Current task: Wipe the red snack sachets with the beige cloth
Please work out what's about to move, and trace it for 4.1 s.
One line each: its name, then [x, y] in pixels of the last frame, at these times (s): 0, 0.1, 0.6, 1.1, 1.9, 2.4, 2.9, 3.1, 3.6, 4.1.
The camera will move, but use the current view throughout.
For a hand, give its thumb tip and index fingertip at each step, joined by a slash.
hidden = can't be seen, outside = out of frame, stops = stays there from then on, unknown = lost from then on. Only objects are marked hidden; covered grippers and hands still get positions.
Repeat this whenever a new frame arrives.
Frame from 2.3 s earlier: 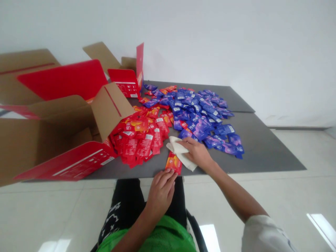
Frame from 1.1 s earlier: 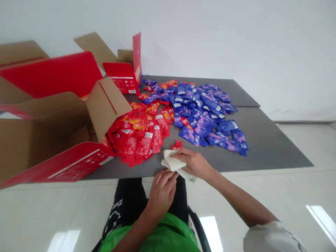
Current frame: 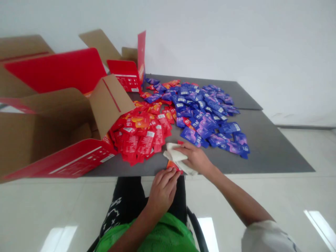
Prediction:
beige cloth: [178, 157] [182, 144] [182, 148] [179, 153] [181, 147] [182, 147] [210, 166] [207, 165] stops
red snack sachet: [175, 162] [175, 162] [175, 162] [175, 162] [175, 162] [175, 162] [183, 152] [183, 159] [182, 157] [189, 157]
left hand: [175, 182]/[180, 173] [175, 181]/[181, 172] [175, 182]/[181, 172] [175, 182]/[181, 172] [175, 182]/[181, 172] [177, 182]/[181, 172] [185, 155]/[182, 143] [186, 151]/[180, 138] [189, 145]/[187, 144] [180, 176]/[184, 169]
right hand: [181, 157]/[173, 150] [184, 145]/[177, 138] [184, 147]/[177, 140] [181, 151]/[174, 143] [183, 145]/[177, 138] [184, 145]/[178, 139] [212, 160]/[210, 158] [210, 161]/[207, 159] stops

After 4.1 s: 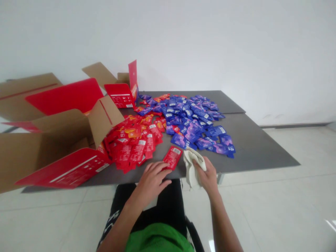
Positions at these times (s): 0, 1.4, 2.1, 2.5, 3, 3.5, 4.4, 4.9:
beige cloth: [193, 166] [165, 167] [176, 151] [178, 148] [177, 151] [177, 152] [204, 156] [202, 159]
red snack sachet: [173, 158] [162, 157] [162, 157] [162, 157] [162, 157] [162, 157] [173, 153] [155, 129]
left hand: [169, 179]/[173, 172] [164, 181]/[171, 176] [164, 181]/[171, 176] [165, 181]/[171, 176] [165, 181]/[171, 176] [166, 181]/[171, 176] [170, 157]/[171, 156] [153, 135]/[159, 126]
right hand: [195, 162]/[193, 161] [173, 162]/[163, 155] [180, 152]/[171, 145] [180, 149]/[173, 142] [179, 149]/[172, 142] [180, 152]/[173, 146] [205, 154]/[207, 149] [204, 154]/[203, 150]

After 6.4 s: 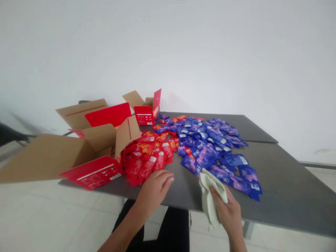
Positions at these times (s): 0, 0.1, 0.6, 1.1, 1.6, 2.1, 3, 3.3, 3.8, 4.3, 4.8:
beige cloth: [211, 196] [210, 198] [209, 202] [209, 201] [209, 201] [209, 202] [212, 203] [214, 201] [213, 200] [181, 183] [174, 183]
red snack sachet: hidden hidden hidden hidden hidden [173, 140] [183, 172] [176, 185] [172, 182] [169, 182] [169, 182]
left hand: [170, 176]/[172, 175] [177, 182]/[176, 188] [180, 144]/[177, 140] [179, 141]/[176, 138] [180, 138]/[178, 135] [179, 137]/[177, 135] [179, 176]/[186, 175] [176, 203]/[182, 202] [179, 213]/[184, 202] [168, 214]/[176, 207] [168, 212]/[176, 207]
right hand: [211, 189]/[210, 184] [210, 191]/[208, 188] [210, 194]/[206, 191] [210, 195]/[206, 195] [210, 196]/[205, 192] [210, 195]/[205, 190] [212, 196]/[210, 194] [212, 194]/[211, 190] [212, 192]/[212, 187] [186, 185]/[179, 177] [179, 184]/[169, 174]

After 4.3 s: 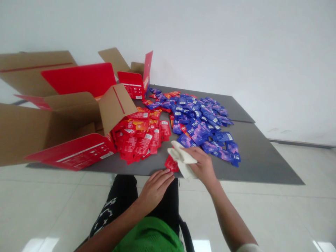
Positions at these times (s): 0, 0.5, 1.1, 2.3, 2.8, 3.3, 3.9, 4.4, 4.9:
beige cloth: [182, 158] [173, 159] [174, 158] [171, 163] [176, 155] [178, 150] [178, 151] [176, 155] [169, 163]
right hand: [186, 160]/[180, 153] [177, 159]/[168, 151] [178, 157]/[170, 150] [177, 161]/[169, 154] [179, 156]/[171, 148] [181, 152]/[173, 145] [181, 153]/[173, 145] [179, 156]/[171, 148] [175, 163]/[167, 155]

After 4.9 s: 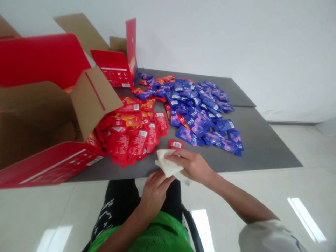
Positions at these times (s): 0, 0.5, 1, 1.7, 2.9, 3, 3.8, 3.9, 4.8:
beige cloth: [170, 162] [171, 158] [175, 150] [199, 151] [210, 156] [210, 156] [207, 156] [207, 156] [208, 166]
red snack sachet: [175, 150] [175, 150] [175, 150] [175, 153] [176, 142] [175, 141] [126, 107] [124, 109] hidden
left hand: [168, 180]/[177, 176] [167, 179]/[177, 175] [167, 179]/[177, 176] [183, 174]/[179, 157] [174, 149]/[173, 150] [173, 147]/[171, 149] [132, 110]/[131, 102] [131, 112]/[130, 104] [181, 137]/[177, 140]
right hand: [176, 161]/[167, 154] [178, 158]/[168, 150] [178, 151]/[170, 143] [204, 148]/[200, 141] [214, 151]/[209, 145] [214, 151]/[208, 144] [210, 150]/[206, 144] [210, 150]/[206, 144] [209, 159]/[202, 152]

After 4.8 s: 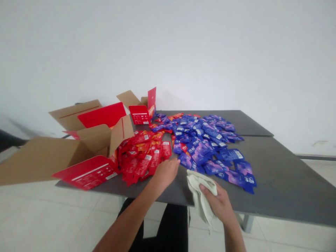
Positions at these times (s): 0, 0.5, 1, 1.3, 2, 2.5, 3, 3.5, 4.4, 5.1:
beige cloth: [201, 195] [201, 194] [201, 195] [200, 193] [206, 191] [170, 188] [169, 193] [170, 190] [172, 189] [180, 170]
red snack sachet: hidden hidden hidden [171, 140] [177, 184] [171, 175] stops
left hand: [177, 162]/[175, 166] [178, 140]/[174, 137] unknown
right hand: [201, 185]/[197, 179] [201, 184]/[195, 178] [200, 184]/[195, 178] [200, 184]/[196, 178] [205, 182]/[203, 179] [179, 187]/[170, 180] [178, 188]/[168, 180] [178, 188]/[168, 180] [178, 187]/[169, 179] [184, 172]/[175, 164]

